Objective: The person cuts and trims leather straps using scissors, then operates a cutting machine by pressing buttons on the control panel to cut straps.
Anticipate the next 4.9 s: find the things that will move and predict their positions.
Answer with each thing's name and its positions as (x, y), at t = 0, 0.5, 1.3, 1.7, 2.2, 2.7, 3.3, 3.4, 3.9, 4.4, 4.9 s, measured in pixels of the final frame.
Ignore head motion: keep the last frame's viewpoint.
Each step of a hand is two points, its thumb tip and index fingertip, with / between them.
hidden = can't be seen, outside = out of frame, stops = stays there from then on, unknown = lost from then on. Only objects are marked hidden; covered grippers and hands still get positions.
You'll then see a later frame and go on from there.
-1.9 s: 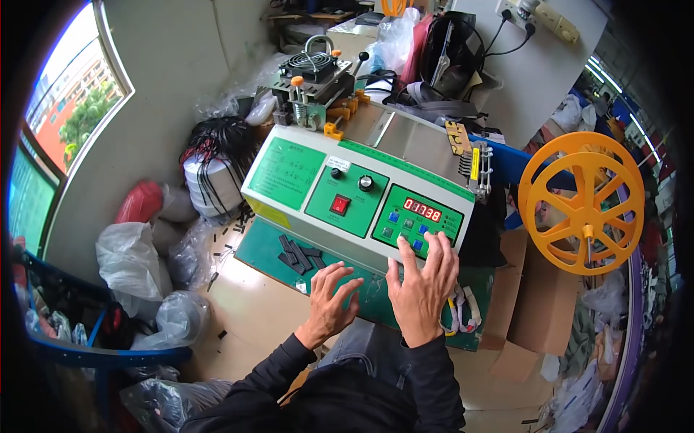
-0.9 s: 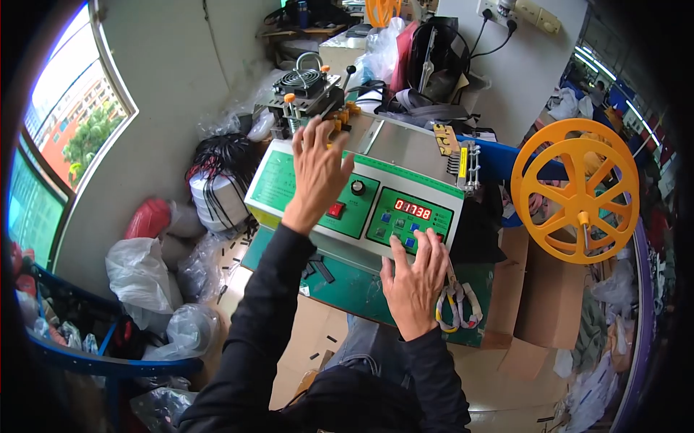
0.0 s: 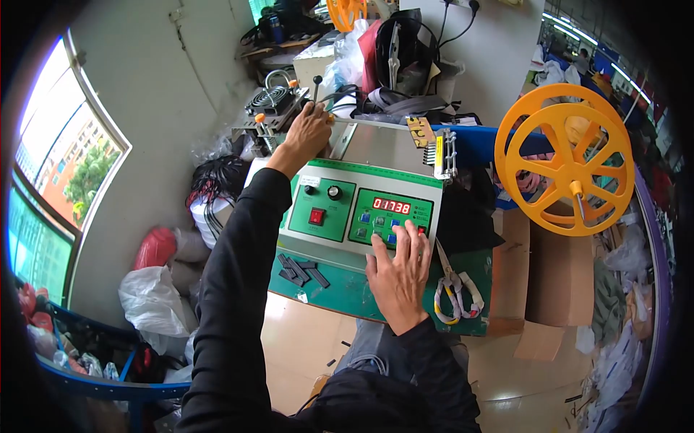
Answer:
long black leather strap: hidden hidden hidden hidden hidden hidden hidden hidden (481, 378) (487, 379) (448, 410)
left hand: (326, 132)/(328, 123) (343, 126)/(343, 118) (284, 272)/(289, 269) (291, 278)/(293, 270) (360, 320)/(365, 317) (379, 336)/(382, 335) (439, 351)/(441, 349) (440, 356)/(443, 354) (456, 371)/(456, 364) (496, 386)/(496, 383) (344, 244)/(360, 226)
right hand: (376, 257)/(380, 239) (376, 256)/(380, 238) (401, 324)/(404, 307) (434, 360)/(440, 347) (467, 395)/(473, 392) (427, 423)/(425, 424) (460, 399)/(464, 403) (461, 398)/(465, 401) (478, 378)/(477, 376) (478, 386)/(484, 386) outside

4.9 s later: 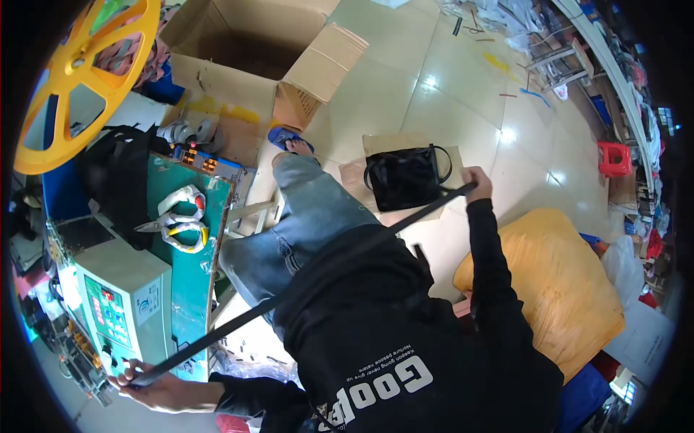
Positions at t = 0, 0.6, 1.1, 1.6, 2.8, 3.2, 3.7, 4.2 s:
scissors with yellow and white wrapped handles: (176, 222) (176, 222) (176, 222) (176, 222) (176, 222) (176, 222) (186, 231) (280, 285)
long black leather strap: (314, 276) (355, 248) (320, 245) (329, 226) (199, 310) (159, 360) (172, 347) (184, 321)
left hand: (122, 388)/(109, 371) (162, 362)/(137, 337) (331, 265)/(306, 220) (325, 260)/(309, 232) (138, 364)/(142, 334) (158, 369)/(168, 345) (173, 348)/(175, 338) (190, 324)/(174, 310)
right hand: (459, 172)/(459, 174) (427, 158)/(438, 154) (327, 244)/(316, 221) (351, 228)/(353, 219) (392, 241)/(373, 207) (201, 241)/(186, 226) (211, 232)/(191, 216) (294, 305)/(283, 279)

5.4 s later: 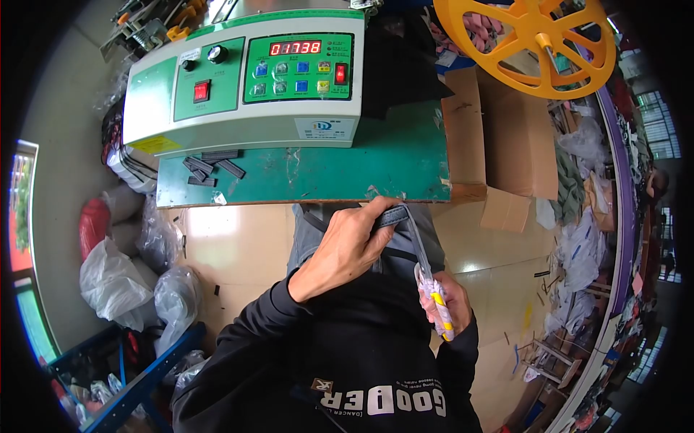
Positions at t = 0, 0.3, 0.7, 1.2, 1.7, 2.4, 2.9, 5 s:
scissors with yellow and white wrapped handles: (428, 281) (428, 279) (427, 277) (424, 277) (425, 280) (420, 271) (407, 160) hidden
long black leather strap: (393, 218) (393, 219) (392, 219) (392, 219) (392, 221) (391, 227) (350, 215) (199, 309)
left hand: (382, 231)/(397, 210) (383, 234)/(395, 213) (382, 233)/(392, 210) (382, 233)/(391, 213) (380, 234)/(388, 215) (377, 238)/(391, 214) (376, 215)/(361, 220) outside
right hand: (419, 306)/(423, 291) (417, 302)/(423, 287) (415, 300)/(426, 288) (412, 301)/(420, 288) (415, 304)/(418, 291) (416, 283)/(410, 286) (407, 185)/(422, 172) (473, 300)/(472, 300)

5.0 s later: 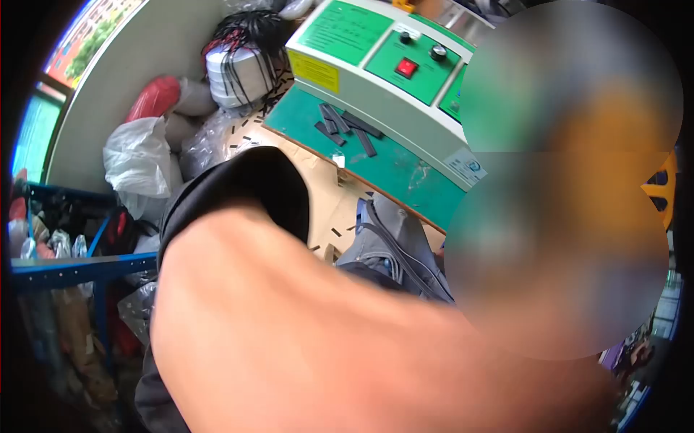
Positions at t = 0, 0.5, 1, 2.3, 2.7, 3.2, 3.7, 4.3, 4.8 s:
scissors with yellow and white wrapped handles: hidden hidden hidden hidden hidden (560, 253) (560, 253) (560, 253) (516, 224)
long black leather strap: (399, 251) (399, 251) (399, 251) (482, 305) (497, 311) (511, 322) (530, 319) (529, 275) (505, 252)
left hand: (517, 417)/(507, 404) (192, 248)/(187, 248) (264, 336)/(248, 320) (436, 294)/(461, 288) (447, 293)/(468, 288) (463, 305)/(488, 300) (492, 312)/(501, 305) (496, 289)/(499, 286) (489, 263)/(490, 273)
right hand: (488, 358)/(484, 359) (509, 334)/(506, 335) (505, 332)/(501, 336) (467, 324)/(468, 321) (486, 337)/(487, 335) (494, 342)/(494, 338) (507, 333)/(502, 326) (515, 285)/(506, 285) (490, 236)/(508, 228)

